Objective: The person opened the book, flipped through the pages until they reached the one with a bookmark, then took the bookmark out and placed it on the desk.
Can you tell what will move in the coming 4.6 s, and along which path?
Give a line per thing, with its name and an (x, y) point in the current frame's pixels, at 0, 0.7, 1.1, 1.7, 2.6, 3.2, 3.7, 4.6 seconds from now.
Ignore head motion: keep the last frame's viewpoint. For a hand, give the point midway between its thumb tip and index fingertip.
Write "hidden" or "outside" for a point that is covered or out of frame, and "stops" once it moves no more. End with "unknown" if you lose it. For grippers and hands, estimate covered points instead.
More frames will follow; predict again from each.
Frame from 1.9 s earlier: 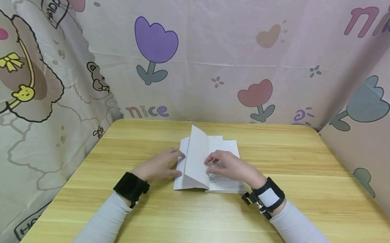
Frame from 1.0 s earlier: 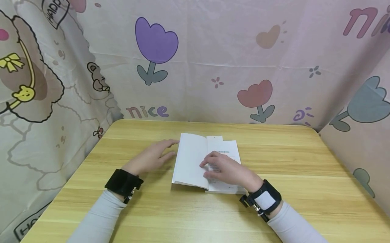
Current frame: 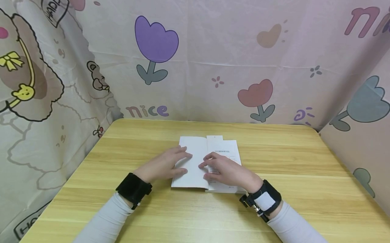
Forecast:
right hand: (198, 175) (199, 176) (206, 166) (233, 154) (237, 157) (235, 153) (232, 152) (222, 154)

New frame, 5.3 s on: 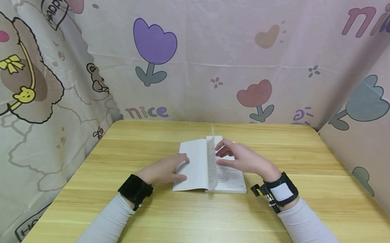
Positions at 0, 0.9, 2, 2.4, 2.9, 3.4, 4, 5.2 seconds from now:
left hand: (183, 172) (179, 168) (173, 151) (183, 161) (186, 167) stops
right hand: (213, 159) (202, 168) (196, 175) (195, 176) (195, 178) (196, 178) (208, 167) (233, 160)

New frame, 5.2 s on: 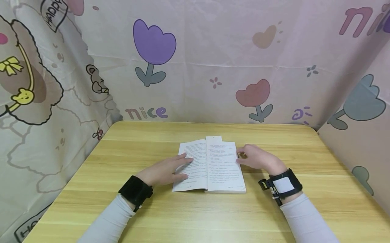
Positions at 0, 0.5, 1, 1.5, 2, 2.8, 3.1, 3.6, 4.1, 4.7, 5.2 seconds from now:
right hand: (233, 160) (235, 159) (235, 163) (235, 160) (236, 159) (236, 159) (235, 157) (225, 158) (215, 162) (206, 166) (202, 170)

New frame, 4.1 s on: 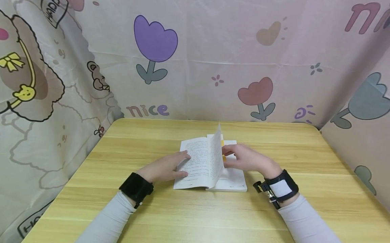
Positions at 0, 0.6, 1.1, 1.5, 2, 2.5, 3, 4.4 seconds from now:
left hand: (185, 167) (183, 167) (180, 165) (176, 159) (174, 152) (179, 153) (188, 165) unknown
right hand: (216, 160) (207, 165) (203, 169) (200, 170) (199, 171) (199, 172) (197, 172) (208, 159)

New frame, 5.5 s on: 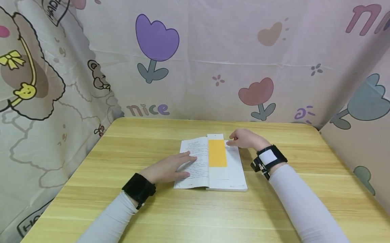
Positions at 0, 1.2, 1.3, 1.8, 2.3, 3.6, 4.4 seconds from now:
white paperback book: hidden hidden (209, 163) (209, 163) (209, 163) (205, 164) (201, 164)
yellow and white bookmark: (218, 156) (218, 155) (218, 155) (218, 154) (222, 152) (264, 159) (266, 164)
right hand: (225, 142) (219, 141) (219, 141) (219, 141) (223, 138) (265, 147) (268, 154)

